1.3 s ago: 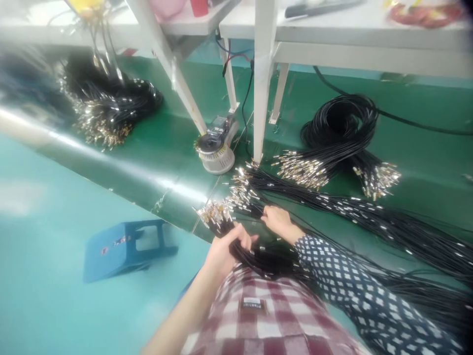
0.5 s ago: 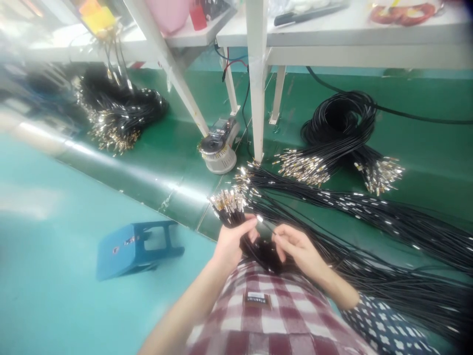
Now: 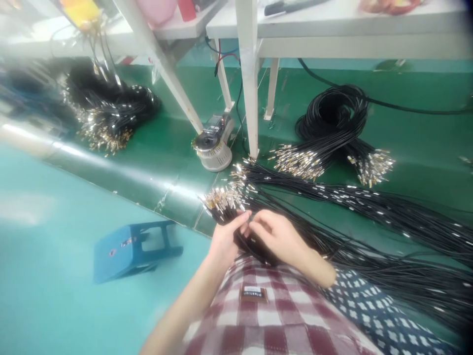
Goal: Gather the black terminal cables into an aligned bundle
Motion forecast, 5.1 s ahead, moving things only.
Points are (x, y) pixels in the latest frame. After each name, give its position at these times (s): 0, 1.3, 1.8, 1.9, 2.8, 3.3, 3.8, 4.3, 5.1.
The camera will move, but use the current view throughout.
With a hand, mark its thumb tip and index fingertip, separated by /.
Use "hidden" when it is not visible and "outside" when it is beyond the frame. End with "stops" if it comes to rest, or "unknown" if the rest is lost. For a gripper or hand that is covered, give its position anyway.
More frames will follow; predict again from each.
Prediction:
bundle of black cables with metal terminals: (245, 243) (241, 236) (242, 240) (241, 241) (242, 241) (242, 240) (240, 244) (235, 243) (246, 244)
left hand: (249, 214)/(245, 216) (241, 209)/(242, 205) (244, 212)/(244, 209) (242, 212)/(243, 211) (244, 215)/(243, 216) (241, 212)/(241, 217) (236, 218)/(240, 221) (232, 218)/(230, 232) (249, 217)/(247, 215)
right hand: (257, 225)/(259, 232) (276, 230)/(282, 245) (271, 233)/(272, 244) (273, 238)/(275, 248) (271, 246)/(273, 245) (290, 249)/(288, 242) (251, 224)/(255, 235) (254, 213)/(255, 214) (282, 236)/(284, 253)

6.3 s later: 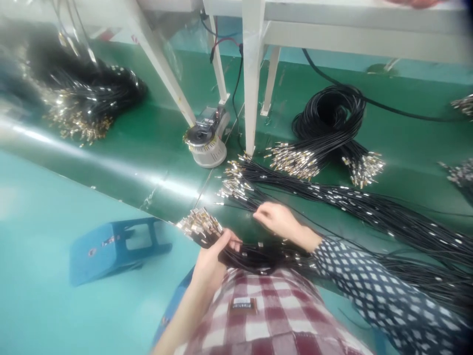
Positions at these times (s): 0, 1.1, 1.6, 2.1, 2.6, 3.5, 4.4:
bundle of black cables with metal terminals: (235, 257) (233, 253) (240, 253) (240, 252) (238, 247) (230, 244) (243, 248)
left hand: (231, 229)/(232, 241) (229, 224)/(234, 231) (246, 223)/(243, 223) (244, 222)/(242, 228) (239, 218)/(241, 221) (228, 218)/(228, 235) (246, 216)/(243, 216)
right hand: (252, 217)/(257, 224) (248, 211)/(247, 213) (266, 242)/(261, 247) (254, 243)/(255, 242) (264, 248)/(263, 250) (247, 204)/(249, 210) (274, 241)/(274, 253)

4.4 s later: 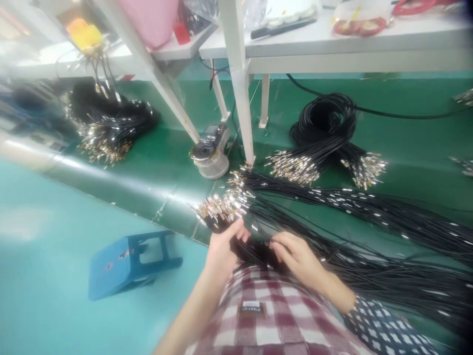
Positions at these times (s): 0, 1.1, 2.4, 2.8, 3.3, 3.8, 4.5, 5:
bundle of black cables with metal terminals: (244, 249) (242, 255) (237, 250) (236, 248) (240, 244) (248, 245) (244, 247) (234, 247)
left hand: (246, 220)/(243, 220) (245, 223)/(246, 222) (241, 226)/(244, 225) (234, 229)/(235, 234) (243, 218)/(244, 210) (255, 221)/(248, 223) (245, 224)/(246, 217) (234, 225)/(238, 227)
right hand: (275, 245)/(277, 257) (252, 240)/(260, 251) (251, 237)/(250, 247) (270, 216)/(271, 224) (265, 221)/(266, 232) (259, 230)/(261, 233) (254, 227)/(252, 237) (242, 227)/(247, 239)

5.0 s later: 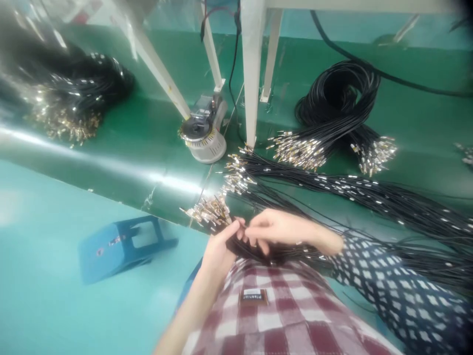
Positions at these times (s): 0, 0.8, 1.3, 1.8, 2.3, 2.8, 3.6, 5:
bundle of black cables with metal terminals: (239, 247) (243, 243) (249, 249) (241, 243) (242, 243) (250, 248) (246, 245) (246, 249)
left hand: (239, 222)/(243, 222) (241, 215)/(243, 209) (250, 221)/(249, 226) (240, 218)/(242, 220) (246, 218)/(243, 212) (252, 218)/(248, 227) (246, 217)/(247, 214) (247, 223)/(246, 223)
right hand: (247, 223)/(251, 235) (288, 228)/(283, 234) (266, 250)/(269, 247) (282, 232)/(287, 235) (275, 196)/(276, 200) (268, 236)/(273, 239) (258, 229)/(263, 241) (289, 237)/(286, 238)

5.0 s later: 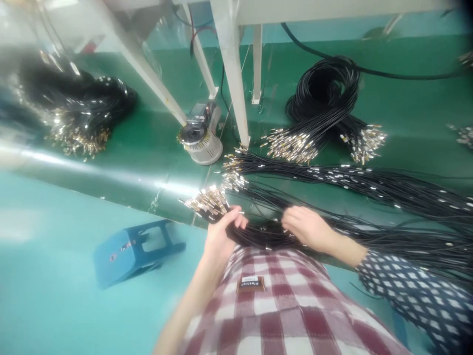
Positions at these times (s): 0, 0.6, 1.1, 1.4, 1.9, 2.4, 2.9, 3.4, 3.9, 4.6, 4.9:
bundle of black cables with metal terminals: (239, 234) (236, 234) (234, 228) (236, 227) (242, 227) (242, 227) (242, 227) (243, 229) (244, 225) (242, 226) (242, 229)
single black terminal cable: hidden hidden hidden hidden hidden (277, 197) (262, 199) (263, 192) (263, 190) (266, 207) (258, 216)
left hand: (239, 211)/(238, 211) (237, 210)/(240, 209) (235, 210)/(236, 212) (236, 206)/(237, 207) (244, 203)/(242, 206) (243, 204)/(242, 205) (242, 203)/(242, 207) (245, 205)/(243, 200) (247, 202)/(247, 205) (244, 204)/(245, 197) (245, 208)/(247, 209)
right hand: (282, 224)/(280, 227) (246, 211)/(249, 223) (260, 189)/(261, 190) (264, 199)/(266, 203) (270, 218)/(273, 223) (268, 194)/(271, 195) (246, 207)/(248, 202) (243, 198)/(249, 193) (254, 189)/(254, 198) (263, 209)/(266, 223) (257, 218)/(259, 230)

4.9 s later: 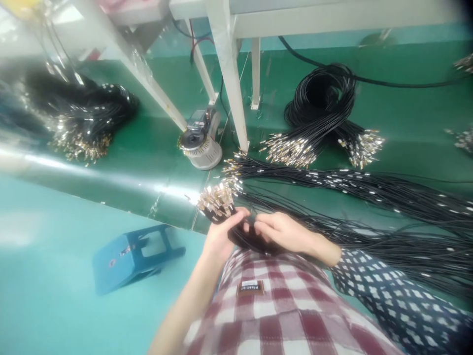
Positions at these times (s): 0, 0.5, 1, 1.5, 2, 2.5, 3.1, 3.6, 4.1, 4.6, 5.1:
left hand: (243, 214)/(245, 214) (234, 221)/(235, 222) (233, 212)/(233, 218) (238, 209)/(237, 211) (238, 210)/(238, 212) (236, 211)/(237, 213) (234, 207)/(236, 207) (233, 213)/(235, 211) stops
right hand: (255, 224)/(258, 236) (255, 200)/(259, 197) (258, 195)/(259, 196) (269, 226)/(271, 232) (276, 234)/(277, 233) (244, 212)/(248, 219) (267, 214)/(270, 224) (254, 191)/(255, 193) (261, 209)/(263, 212) (257, 229)/(263, 232) (249, 217)/(254, 224)

